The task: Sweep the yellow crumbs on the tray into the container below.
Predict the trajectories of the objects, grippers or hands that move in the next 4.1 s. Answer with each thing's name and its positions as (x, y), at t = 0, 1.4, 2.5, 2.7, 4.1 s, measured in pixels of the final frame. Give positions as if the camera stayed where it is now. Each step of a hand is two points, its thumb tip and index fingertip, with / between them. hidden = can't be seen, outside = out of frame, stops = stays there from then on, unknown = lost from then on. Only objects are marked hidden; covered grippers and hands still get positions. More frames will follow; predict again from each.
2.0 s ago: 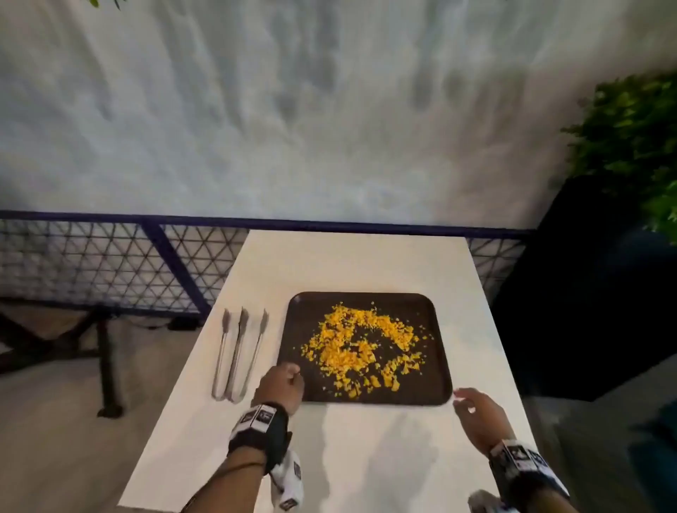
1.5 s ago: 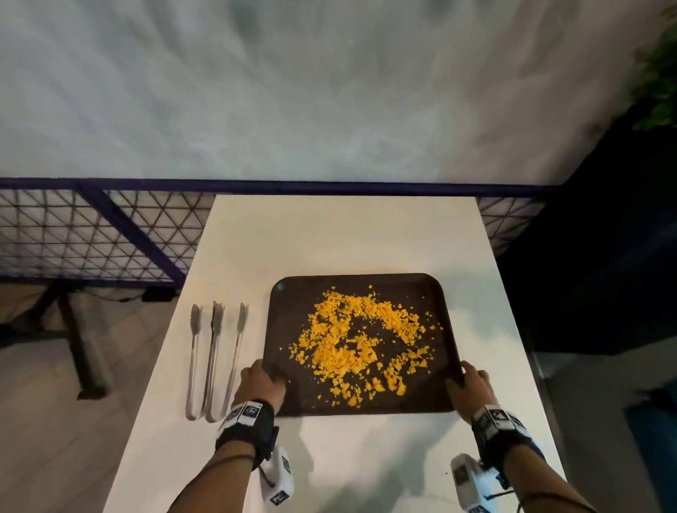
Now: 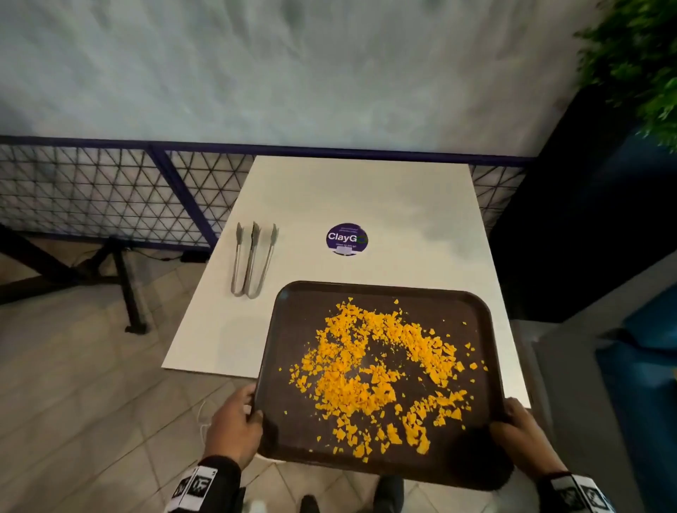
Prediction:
brown plastic tray: (381, 381) outside (298, 469) (301, 478) (315, 412)
yellow crumbs: (374, 374) outside (295, 467) (296, 474) (312, 416)
left hand: (258, 415)/(263, 386) outside (220, 487)/(225, 472) (220, 489)/(224, 472) (302, 388)/(303, 372)
right hand: (486, 435)/(485, 414) outside (370, 493)/(365, 482) (375, 499)/(369, 488) (360, 435)/(355, 428)

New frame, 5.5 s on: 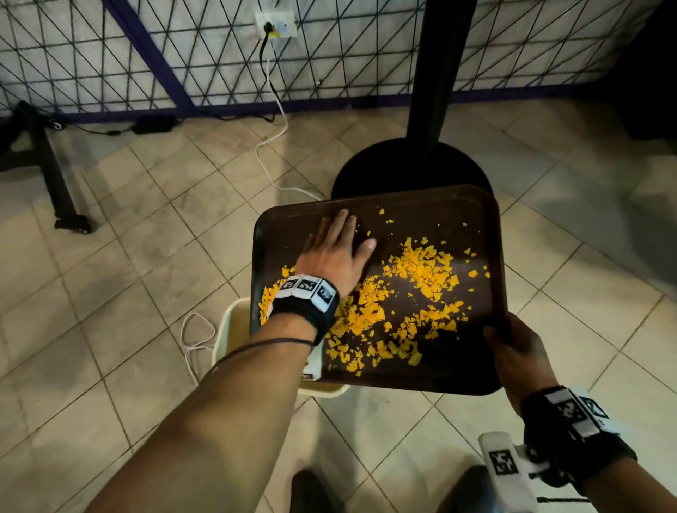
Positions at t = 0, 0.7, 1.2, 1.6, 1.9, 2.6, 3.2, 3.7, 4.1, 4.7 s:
yellow crumbs: (383, 305) (382, 307) (325, 304) (328, 301) (379, 320) (328, 303) (364, 330) (366, 331) (325, 308) (328, 314)
left hand: (370, 241)/(353, 217) (381, 270)/(362, 237) (461, 303)/(448, 261) (452, 274)/(437, 234) (393, 304)/(379, 266) (392, 323)/(382, 285) (380, 276)/(361, 244) (372, 305)/(349, 267) (485, 288)/(465, 243) (486, 346)/(472, 292)
right hand: (487, 331)/(478, 314) (484, 332)/(477, 315) (484, 334)/(477, 317) (485, 342)/(478, 324) (486, 344)/(477, 325) (486, 343)/(475, 324) (485, 345)/(474, 326) (484, 348)/(474, 330) (482, 345)/(474, 327) (487, 351)/(475, 327)

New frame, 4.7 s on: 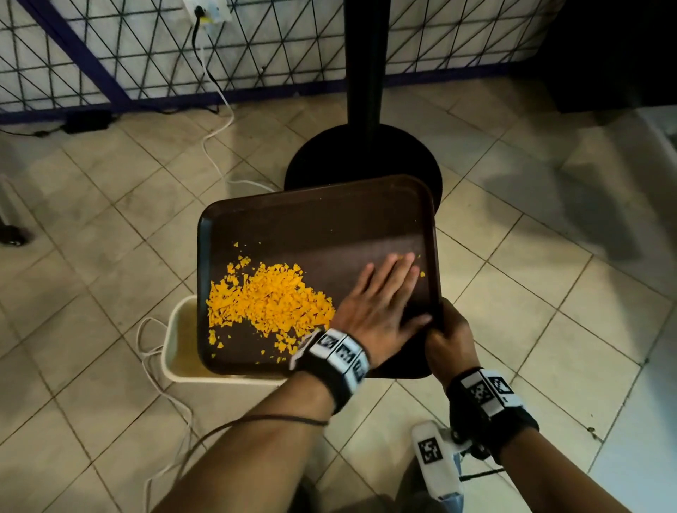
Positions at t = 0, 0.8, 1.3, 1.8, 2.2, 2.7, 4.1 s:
yellow crumbs: (272, 303) (257, 299) (282, 318) (271, 324) (282, 334) (287, 334) (252, 337)
left hand: (423, 317)/(410, 268) (328, 354)/(323, 313) (262, 313)/(242, 282) (309, 301)/(290, 264) (253, 264)/(231, 240) (280, 276)/(257, 245) (304, 353)/(279, 312)

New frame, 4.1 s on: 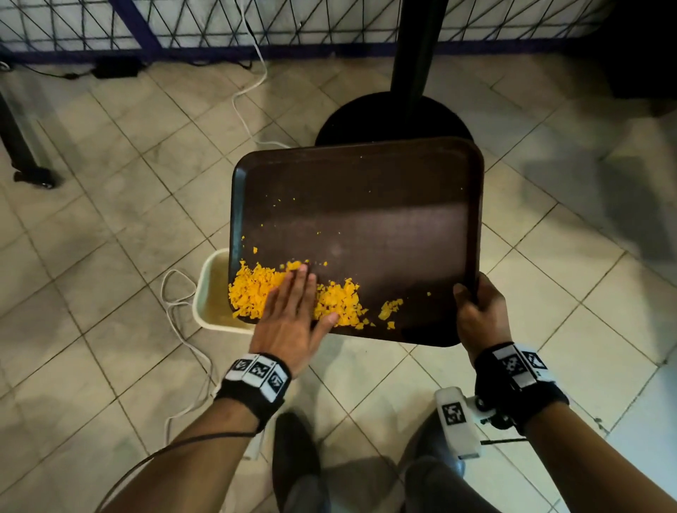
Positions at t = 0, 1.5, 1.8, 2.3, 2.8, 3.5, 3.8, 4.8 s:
brown plastic tray: (357, 239) (359, 236) (361, 235) (360, 232) (368, 225) (370, 222) (370, 223) (374, 227)
yellow crumbs: (284, 293) (269, 289) (271, 289) (276, 293) (271, 276) (270, 276) (267, 268) (277, 294)
left hand: (334, 314)/(310, 273) (344, 349)/(342, 303) (328, 347)/(326, 307) (376, 355)/(378, 312) (288, 327)/(283, 290) (307, 332)/(297, 312) (298, 314)/(294, 297) (294, 250)/(269, 223)
right hand: (457, 287)/(451, 271) (458, 288)/(452, 272) (461, 288)/(454, 272) (462, 282)/(454, 268) (470, 280)/(463, 263) (476, 278)/(468, 259) (476, 279)/(469, 262) (476, 286)/(467, 273)

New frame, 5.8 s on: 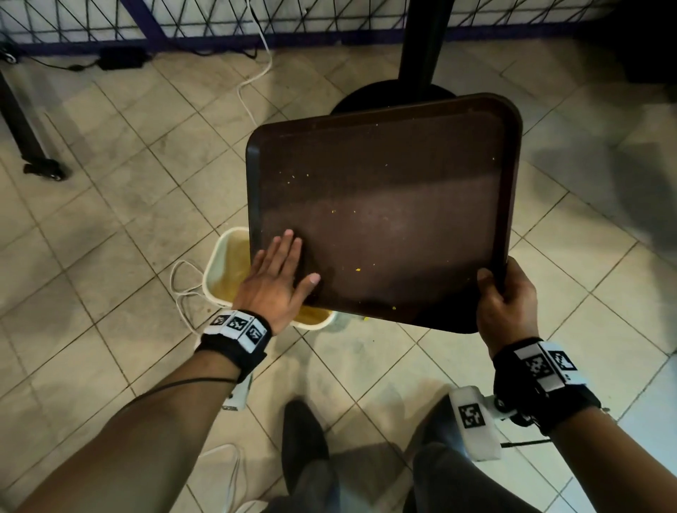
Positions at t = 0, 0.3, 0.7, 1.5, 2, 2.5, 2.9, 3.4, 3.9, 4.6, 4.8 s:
brown plastic tray: (381, 213) (381, 212) (382, 211) (385, 211) (382, 210) (387, 208) (381, 203) (379, 198) (382, 197) (382, 195) (386, 193)
yellow crumbs: (309, 314) (286, 286) (271, 285) (268, 283) (269, 284) (294, 312) (302, 313) (314, 311) stops
left hand: (314, 274)/(297, 240) (297, 300)/(277, 271) (363, 321)/(348, 278) (338, 313)/(315, 276) (344, 333)/(335, 294) (290, 264)/(270, 236) (295, 294)/(280, 275) (298, 298)/(282, 288) (306, 291)/(285, 281) (308, 295)/(292, 293) (305, 285)/(286, 272)
right hand: (484, 271)/(476, 256) (485, 270)/(476, 255) (483, 269)/(475, 255) (486, 271)/(478, 256) (483, 270)/(476, 256) (487, 270)/(478, 261) (486, 266)/(478, 254) (490, 264)/(480, 248) (492, 263)/(483, 247) stops

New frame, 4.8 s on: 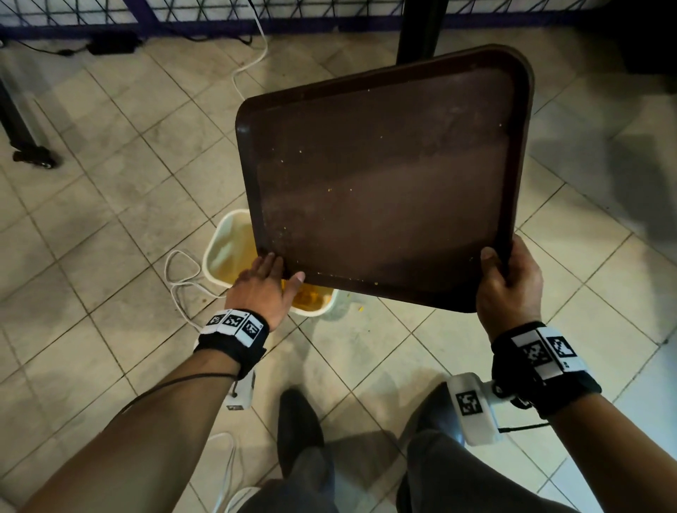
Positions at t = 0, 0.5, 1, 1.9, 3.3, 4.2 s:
brown plastic tray: (382, 181) (377, 185) (378, 183) (379, 190) (369, 188) (391, 163)
left hand: (300, 274)/(281, 261) (372, 303)/(363, 265) (294, 284)/(283, 273) (329, 207)/(297, 175) (400, 188)/(371, 137) (403, 313)/(395, 265)
right hand: (488, 250)/(480, 233) (481, 251)/(473, 236) (482, 250)/(473, 235) (477, 256)/(470, 246) (477, 252)/(468, 241) (493, 235)/(485, 221)

